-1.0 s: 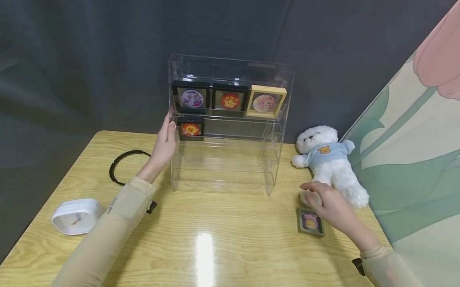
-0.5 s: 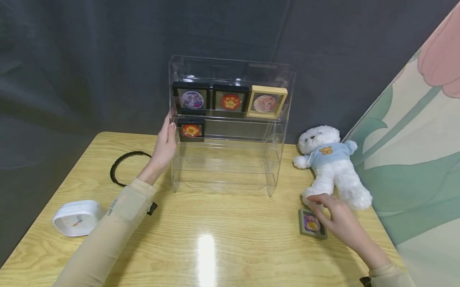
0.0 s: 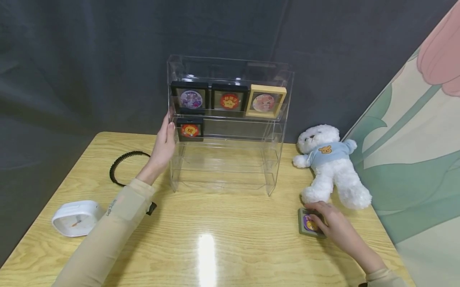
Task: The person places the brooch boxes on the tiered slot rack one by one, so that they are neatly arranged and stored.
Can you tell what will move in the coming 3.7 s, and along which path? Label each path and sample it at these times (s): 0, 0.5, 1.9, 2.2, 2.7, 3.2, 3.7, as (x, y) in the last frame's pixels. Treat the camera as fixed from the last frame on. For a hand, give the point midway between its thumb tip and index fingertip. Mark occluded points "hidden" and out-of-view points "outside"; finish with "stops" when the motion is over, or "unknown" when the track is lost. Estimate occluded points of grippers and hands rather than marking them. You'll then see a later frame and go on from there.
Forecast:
green brooch box with purple badge: (311, 223) (312, 224) (297, 209) (290, 193) (268, 167) (243, 137) (229, 124)
right hand: (312, 211) (312, 211) (301, 196) (294, 182) (272, 156) (244, 125) (228, 113)

